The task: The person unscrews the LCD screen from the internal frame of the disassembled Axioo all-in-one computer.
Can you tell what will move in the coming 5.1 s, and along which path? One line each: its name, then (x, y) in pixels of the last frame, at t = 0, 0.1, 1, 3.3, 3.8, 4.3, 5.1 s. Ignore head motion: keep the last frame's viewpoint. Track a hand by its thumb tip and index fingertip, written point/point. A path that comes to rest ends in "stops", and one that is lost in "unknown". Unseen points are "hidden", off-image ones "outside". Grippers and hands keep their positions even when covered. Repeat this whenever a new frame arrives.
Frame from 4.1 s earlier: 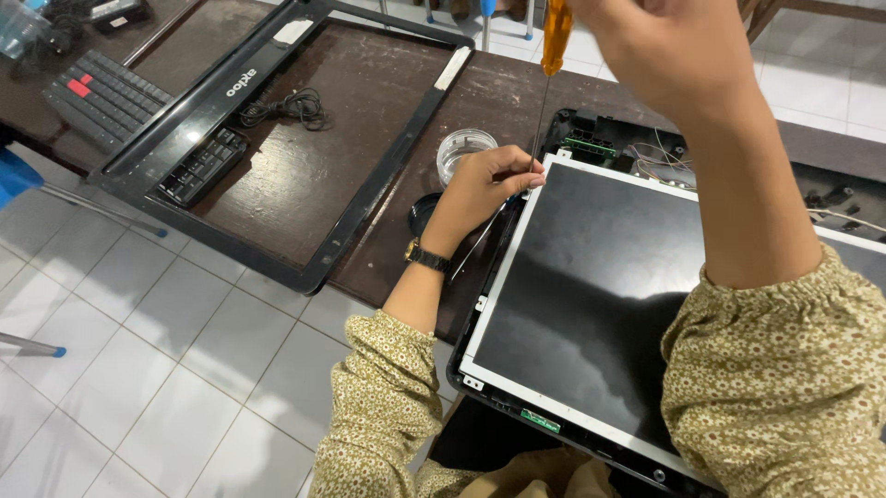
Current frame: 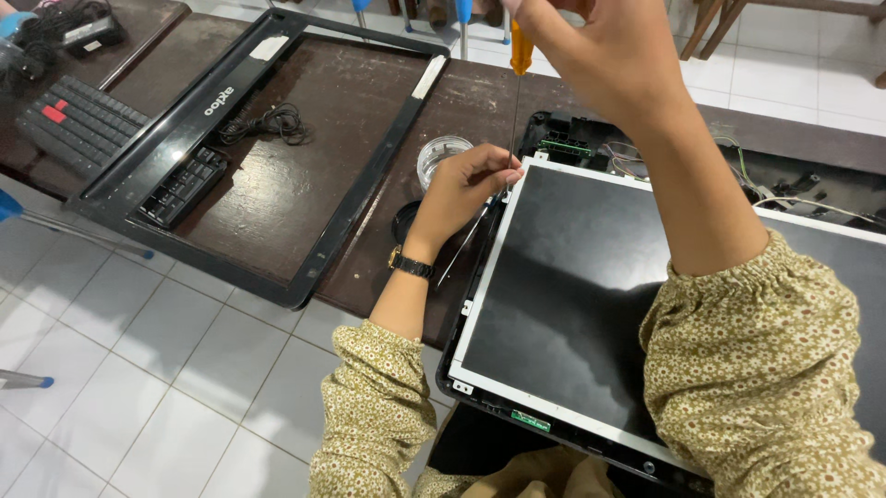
orange-handled screwdriver: hidden (523, 67) (520, 60) hidden outside outside outside
left hand: (516, 175)/(518, 175) (518, 175)/(516, 174) (513, 191)/(512, 187) (465, 154)/(466, 145) (488, 176)/(490, 170) (485, 190)/(520, 181) (441, 199)/(444, 217)

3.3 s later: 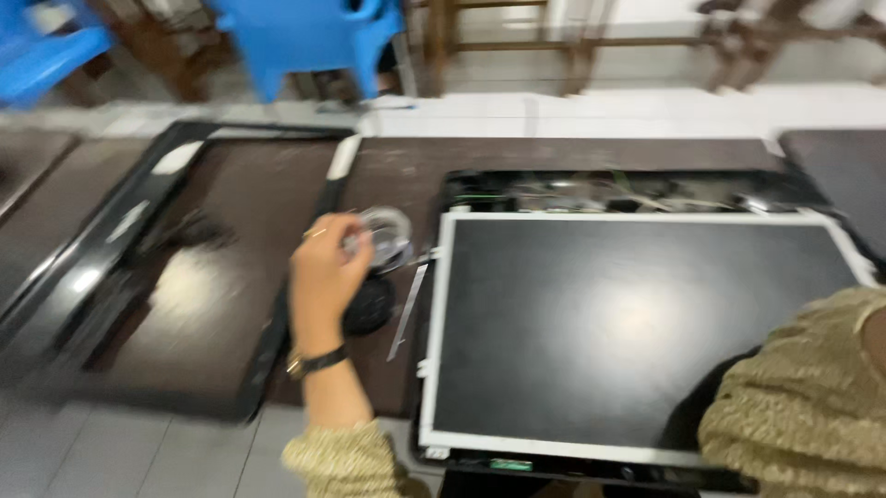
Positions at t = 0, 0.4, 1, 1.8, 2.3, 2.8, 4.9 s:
left hand: (360, 240)/(359, 232) (387, 254)/(387, 249) (389, 267)/(419, 250) (354, 284)/(361, 300) (378, 269)/(389, 274) (367, 257)/(383, 256) (472, 440)/(475, 399)

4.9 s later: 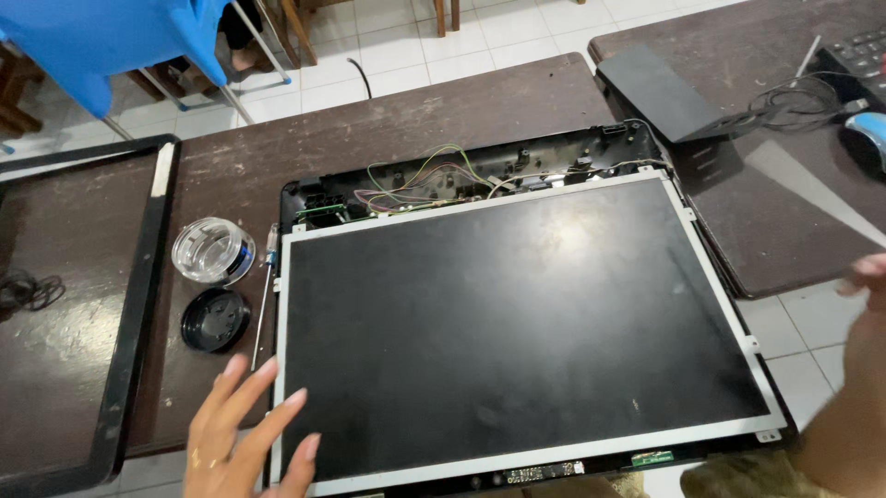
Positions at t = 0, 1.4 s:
left hand: (312, 433)/(303, 396) (643, 212)/(643, 152)

